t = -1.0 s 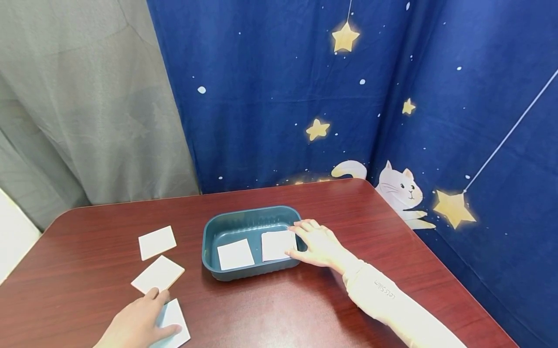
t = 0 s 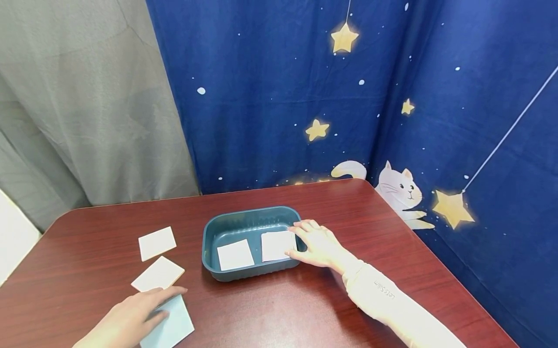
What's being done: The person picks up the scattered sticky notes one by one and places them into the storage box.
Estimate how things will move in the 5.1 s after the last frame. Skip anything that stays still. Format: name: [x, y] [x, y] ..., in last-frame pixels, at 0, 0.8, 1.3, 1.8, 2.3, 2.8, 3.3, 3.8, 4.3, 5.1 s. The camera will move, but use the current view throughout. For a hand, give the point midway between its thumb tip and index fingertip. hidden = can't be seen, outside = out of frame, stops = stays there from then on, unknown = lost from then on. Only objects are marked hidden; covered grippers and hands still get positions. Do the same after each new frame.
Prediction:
light blue sticky note pad: [167, 325] [163, 305] [170, 287] [184, 268] [193, 259] [199, 252] [208, 245] [214, 243] [216, 243] [220, 243]
left hand: [170, 307] [167, 284] [173, 266] [188, 250] [197, 240] [206, 234] [213, 227] [219, 225] [220, 224] [223, 226]

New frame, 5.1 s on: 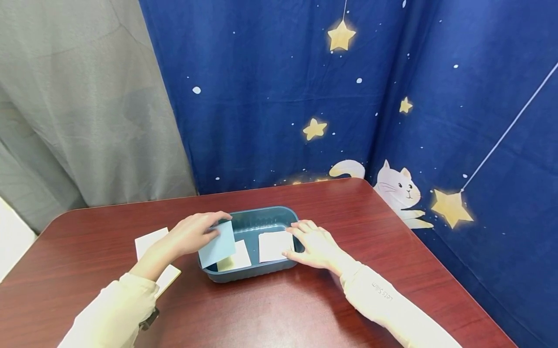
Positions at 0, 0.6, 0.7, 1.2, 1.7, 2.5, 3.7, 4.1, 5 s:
light blue sticky note pad: [216, 244] [222, 243] [223, 244] [225, 250] [224, 250] [227, 252] stops
left hand: [219, 227] [226, 226] [226, 227] [227, 232] [224, 232] [226, 238] [227, 243] [229, 241] [235, 229]

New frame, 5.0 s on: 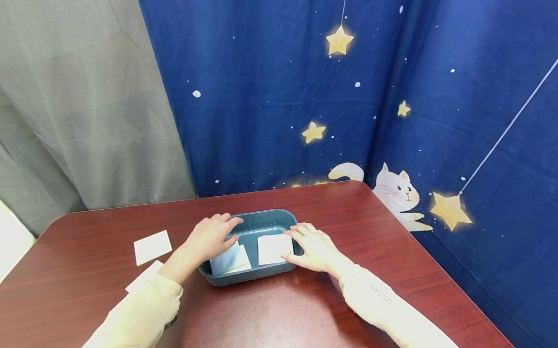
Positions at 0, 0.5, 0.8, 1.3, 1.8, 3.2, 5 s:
left hand: [234, 231] [232, 229] [225, 230] [205, 231] [189, 232] [155, 255] [157, 279]

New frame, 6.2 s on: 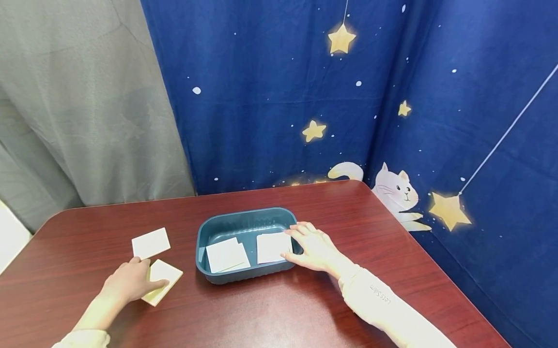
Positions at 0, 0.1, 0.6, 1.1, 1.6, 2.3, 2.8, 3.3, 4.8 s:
pale yellow sticky note pad: [159, 281] [159, 281] [159, 281] [161, 281] [164, 281] [165, 281] [161, 277] [162, 253] [217, 230]
left hand: [153, 276] [152, 280] [150, 279] [152, 279] [167, 273] [165, 276] [160, 270] [162, 247] [217, 225]

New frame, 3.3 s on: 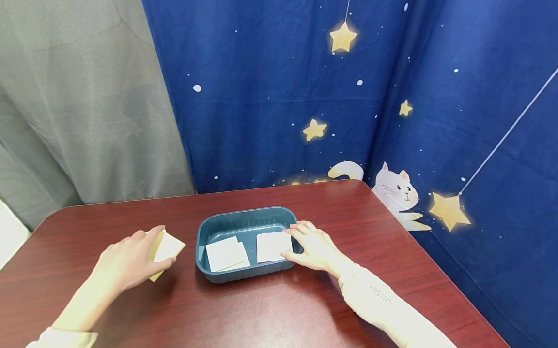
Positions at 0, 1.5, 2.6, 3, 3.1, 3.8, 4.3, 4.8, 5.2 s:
pale yellow sticky note pad: [162, 252] [217, 229] [226, 237] [230, 240] [231, 241] [227, 249] [226, 251] stops
left hand: [162, 246] [218, 224] [226, 235] [231, 238] [232, 238] [229, 246] [230, 249] [230, 250] [214, 226]

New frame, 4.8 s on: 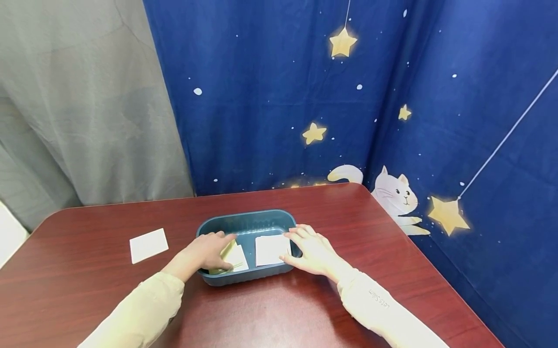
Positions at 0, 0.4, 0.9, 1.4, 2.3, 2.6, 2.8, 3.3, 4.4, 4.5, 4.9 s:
left hand: [229, 252] [214, 228] [170, 220] [156, 235] [149, 248] [147, 249] [147, 249] [148, 246] stops

